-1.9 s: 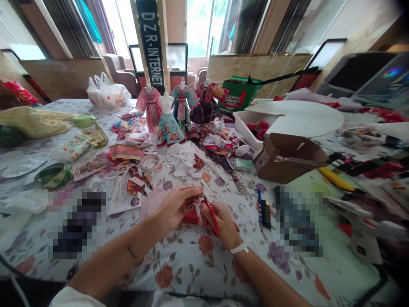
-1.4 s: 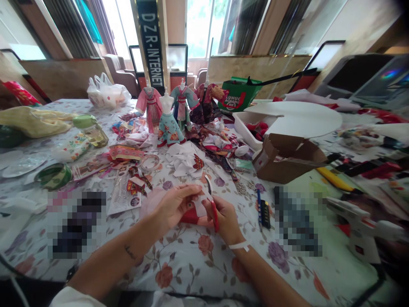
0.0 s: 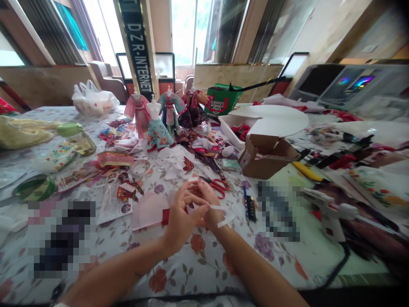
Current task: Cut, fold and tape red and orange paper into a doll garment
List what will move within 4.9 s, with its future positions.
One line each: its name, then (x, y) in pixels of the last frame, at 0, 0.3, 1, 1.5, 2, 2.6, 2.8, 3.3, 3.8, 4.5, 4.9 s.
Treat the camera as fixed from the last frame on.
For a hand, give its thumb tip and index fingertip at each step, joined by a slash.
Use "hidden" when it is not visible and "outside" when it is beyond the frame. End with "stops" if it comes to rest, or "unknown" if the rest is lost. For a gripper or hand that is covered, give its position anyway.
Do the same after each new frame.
red and orange paper doll garment: (166, 217) (166, 217) (178, 215) (181, 217) (181, 217) (181, 217) (181, 217) (182, 217) (171, 215) stops
white tape strip: (193, 180) (191, 181) (188, 196) (185, 208) (198, 208) (214, 208) (210, 209) (203, 211) (213, 218) (212, 213) (212, 213)
white tape strip: (217, 207) (217, 208) (229, 207) (221, 218) (239, 219) (255, 234) (249, 236) (238, 233) (246, 234) stops
left hand: (209, 204)/(194, 180) (207, 204)/(190, 181) (182, 183)/(189, 195) (187, 186)/(188, 205) (190, 186)/(193, 198) (212, 209)/(209, 211) (203, 207)/(201, 209) (197, 210)/(194, 212) (211, 217)/(208, 221) (210, 213)/(209, 218) (211, 213)/(209, 217)
right hand: (200, 181)/(191, 183) (200, 182)/(199, 181) (203, 187)/(203, 190) (192, 201)/(192, 202) (210, 194)/(211, 198) (222, 208)/(217, 208) (222, 210)/(220, 205) (210, 220)/(207, 206) (215, 214)/(211, 213) stops

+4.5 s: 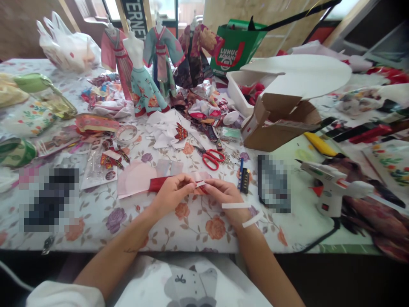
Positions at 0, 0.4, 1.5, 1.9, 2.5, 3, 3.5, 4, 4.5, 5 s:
left hand: (197, 184)/(195, 188) (197, 183)/(196, 187) (196, 183)/(194, 188) (197, 184)/(195, 188) (192, 179)/(195, 187) (192, 182)/(195, 178) (199, 186)/(201, 176) stops

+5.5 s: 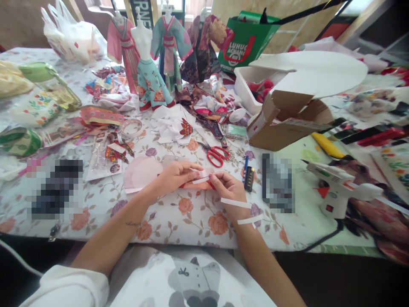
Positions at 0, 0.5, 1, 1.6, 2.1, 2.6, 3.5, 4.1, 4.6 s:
white tape strip: (235, 203) (236, 205) (235, 202) (235, 200) (225, 201) (228, 187) (197, 183) (186, 182) (152, 177)
left hand: (202, 175)/(205, 171) (202, 182)/(207, 171) (201, 185)/(207, 173) (183, 170)/(187, 163) (174, 180)/(175, 178) (170, 168)/(175, 164) (177, 182)/(180, 183) (174, 185)/(174, 188) (145, 180)/(148, 183)
right hand: (210, 174)/(209, 179) (207, 178)/(206, 182) (206, 180)/(203, 182) (208, 176)/(206, 177) (207, 180)/(205, 173) (207, 170)/(207, 166) (174, 161)/(173, 156) (180, 159)/(176, 159) (158, 173)/(161, 170)

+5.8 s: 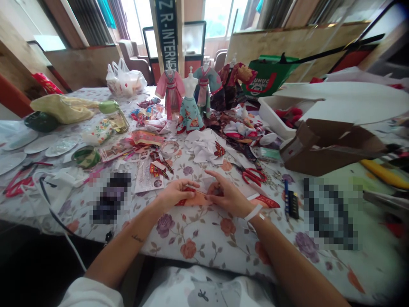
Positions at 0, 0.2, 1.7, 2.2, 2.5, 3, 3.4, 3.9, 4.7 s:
red and orange paper doll garment: (210, 197) (211, 196) (212, 194) (210, 192) (207, 190) (208, 187) (208, 183) (212, 183) (215, 182)
white tape strip: hidden hidden (203, 167) (216, 183) (212, 177) (202, 187) (208, 181) (203, 194) (185, 193)
left hand: (199, 195)/(199, 187) (193, 193)/(194, 184) (191, 196)/(192, 197) (188, 188)/(191, 185) (189, 190)/(190, 187) (189, 194)/(191, 191) (186, 191)/(189, 189) (188, 192)/(187, 189) (186, 193)/(182, 183)
right hand: (208, 196)/(203, 171) (205, 195)/(203, 171) (208, 195)/(205, 171) (215, 182)/(218, 170) (223, 182)/(216, 181) (209, 187)/(208, 188) (217, 182)/(213, 181) (211, 190)/(209, 192) (188, 187)/(191, 191)

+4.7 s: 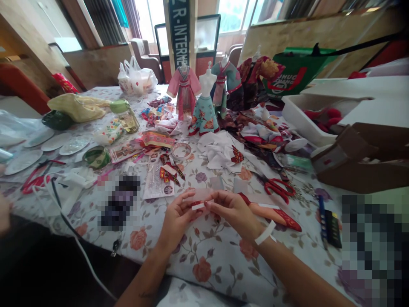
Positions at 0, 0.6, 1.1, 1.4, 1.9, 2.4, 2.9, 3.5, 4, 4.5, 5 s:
left hand: (200, 207)/(195, 193) (201, 209)/(198, 197) (201, 211)/(198, 197) (202, 210)/(198, 196) (200, 207)/(199, 196) (199, 206)/(199, 197) (201, 207)/(200, 199) (205, 206)/(202, 199) (205, 208)/(201, 196) stops
right hand: (204, 202)/(205, 205) (206, 206)/(206, 207) (204, 205)/(204, 206) (203, 205)/(204, 206) (204, 204)/(204, 206) (204, 204)/(205, 207) (205, 205)/(206, 207) (206, 207)/(207, 209) (215, 210)/(207, 207) (215, 211)/(212, 210) (213, 209)/(211, 211)

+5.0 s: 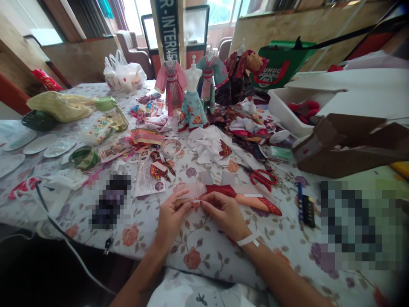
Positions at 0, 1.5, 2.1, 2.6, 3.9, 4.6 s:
red and orange paper doll garment: (220, 190) (221, 191) (220, 192) (219, 192) (219, 197) (220, 199)
left hand: (193, 200)/(189, 190) (198, 201)/(195, 193) (198, 201)/(194, 191) (196, 200)/(192, 193) (185, 196)/(185, 188) (241, 226)/(243, 225)
right hand: (201, 201)/(200, 203) (203, 201)/(201, 202) (211, 194)/(199, 189) (206, 197)/(199, 201) (237, 171)/(234, 166) (222, 177)/(219, 168)

